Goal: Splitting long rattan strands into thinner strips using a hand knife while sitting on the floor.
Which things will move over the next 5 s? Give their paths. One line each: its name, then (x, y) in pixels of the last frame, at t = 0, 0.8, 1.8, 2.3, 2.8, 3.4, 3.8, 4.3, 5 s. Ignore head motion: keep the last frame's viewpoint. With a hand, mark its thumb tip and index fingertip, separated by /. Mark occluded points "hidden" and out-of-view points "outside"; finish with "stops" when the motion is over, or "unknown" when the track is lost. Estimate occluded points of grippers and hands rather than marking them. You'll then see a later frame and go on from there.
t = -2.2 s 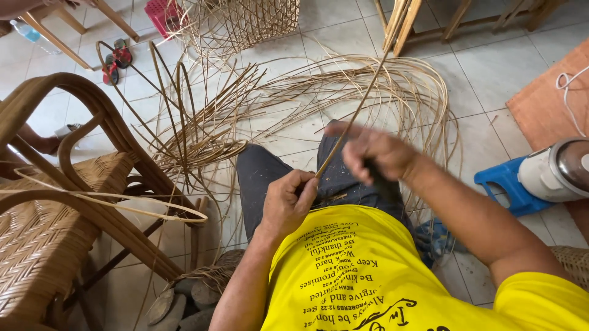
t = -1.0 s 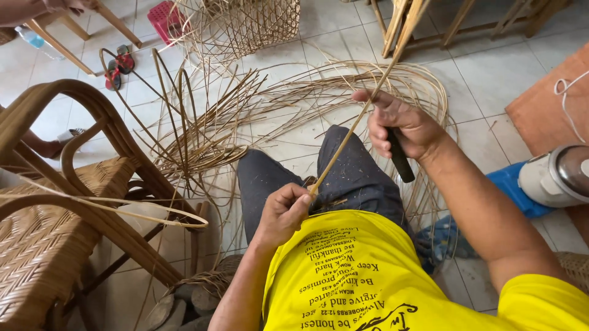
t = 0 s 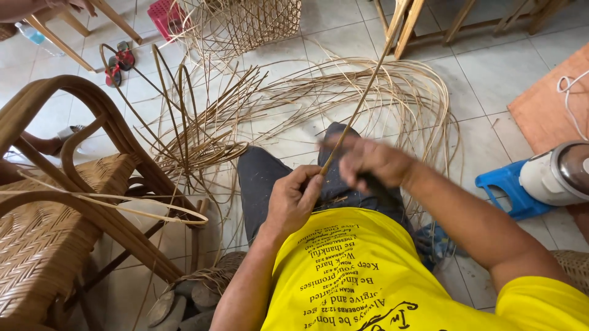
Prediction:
black-handled knife: (357, 169) (339, 157) (374, 148) (325, 167) (332, 146) (362, 105) (329, 170) (376, 147) (410, 102)
long rattan strip: (355, 115) (350, 139) (355, 119) (346, 126) (340, 117) (354, 110) (354, 123) (350, 131) (353, 139)
left hand: (318, 178)/(327, 175) (327, 168)/(332, 163) (319, 185)/(324, 180) (312, 181)/(319, 177) (307, 190)/(315, 185) (314, 197)/(320, 191) (323, 175)/(329, 174) (310, 196)/(318, 190) (298, 215)/(306, 209)
right hand: (348, 160)/(324, 141) (349, 163)/(330, 147) (360, 129)/(342, 104) (331, 178)/(309, 154) (334, 153)/(317, 129) (360, 112)/(348, 100) (335, 179)/(321, 162) (364, 134)/(344, 111) (407, 88)/(389, 68)

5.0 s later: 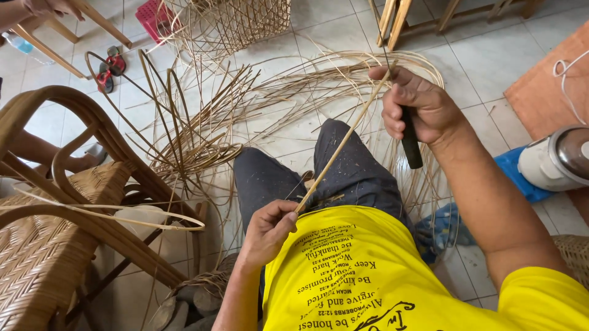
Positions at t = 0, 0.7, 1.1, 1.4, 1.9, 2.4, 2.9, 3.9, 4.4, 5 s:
black-handled knife: (399, 101) (361, 181) (384, 142) (430, 112) (327, 197) (372, 168) (329, 191) (363, 190) (380, 161) (356, 122)
long rattan strip: (345, 140) (353, 137) (356, 133) (333, 178) (344, 152) (346, 158) (335, 149) (319, 163) (254, 160) (288, 147)
left hand: (294, 218)/(302, 212) (309, 198)/(314, 188) (305, 209)/(312, 200) (300, 228)/(307, 219) (305, 223)/(311, 217) (301, 233)/(307, 229) (302, 211)/(307, 203) (300, 214)/(305, 209) (252, 222)/(253, 212) (276, 203)/(281, 197)
right hand: (396, 87)/(377, 68) (347, 173)/(320, 152) (370, 129)/(350, 106) (417, 84)/(403, 76) (333, 206)/(308, 191) (359, 157)/(337, 152) (333, 196)/(308, 173) (347, 181)/(322, 155) (361, 150)/(342, 132) (347, 116)/(335, 115)

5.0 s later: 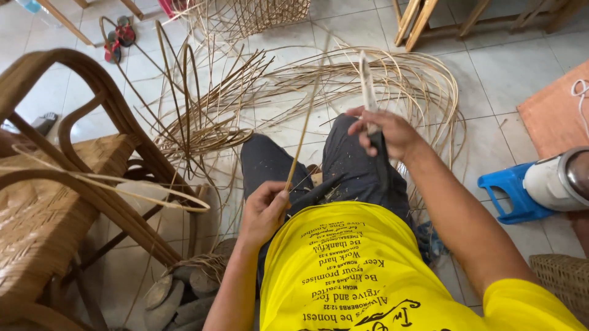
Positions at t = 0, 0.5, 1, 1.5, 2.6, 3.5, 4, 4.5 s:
black-handled knife: (373, 120) (441, 75) (365, 156) (456, 107) hidden (176, 73) outside hidden
long rattan strip: (302, 138) (328, 149) (323, 163) (323, 135) (367, 7) (184, 155) outside outside
left hand: (284, 193)/(289, 187) (281, 214)/(283, 215) (288, 178)/(288, 175) (220, 245)/(223, 251) (483, 211)/(478, 209) (27, 202)/(4, 191) outside outside
right hand: (365, 112)/(352, 110) (441, 55)/(436, 60) (363, 151)/(337, 150) (466, 70)/(460, 76) (512, 49)/(517, 71) (169, 94)/(157, 89) outside unknown

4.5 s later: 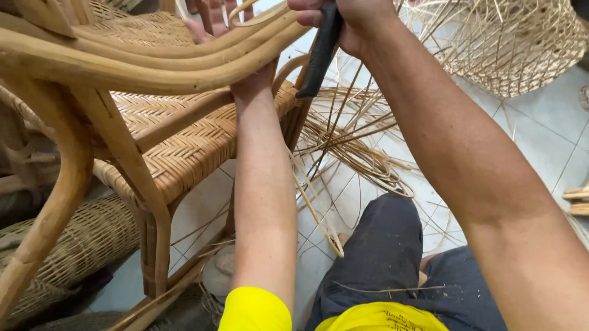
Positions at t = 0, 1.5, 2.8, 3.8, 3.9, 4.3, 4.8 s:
black-handled knife: hidden (460, 257) (510, 266) (460, 263) (458, 260) (476, 260) (467, 230)
long rattan strip: (253, 14) (348, 247) outside hidden hidden hidden hidden
left hand: (214, 25)/(221, 4) (328, 249)/(330, 247) (172, 314)/(177, 274) (262, 275)/(245, 248) (307, 299)/(291, 262) (314, 301)/(290, 269) outside/(320, 299)

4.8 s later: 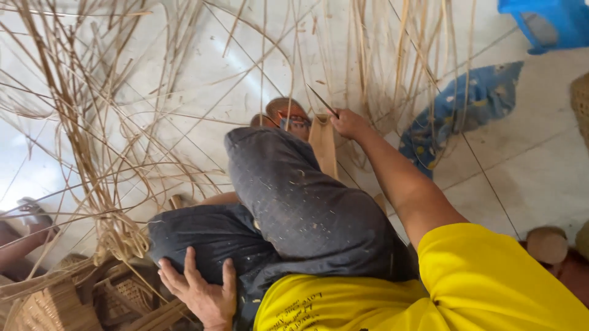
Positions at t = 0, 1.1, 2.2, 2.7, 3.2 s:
black-handled knife: (333, 112) (500, 159) outside (540, 244) outside
long rattan strip: (324, 78) (441, 158) (549, 204) (518, 207) outside
left hand: (230, 263)/(190, 251) (219, 248)/(186, 231) outside unknown
right hand: (334, 118)/(331, 115) (483, 170)/(489, 153) (533, 272)/(533, 236) (497, 246)/(497, 220) (565, 262)/(582, 222)

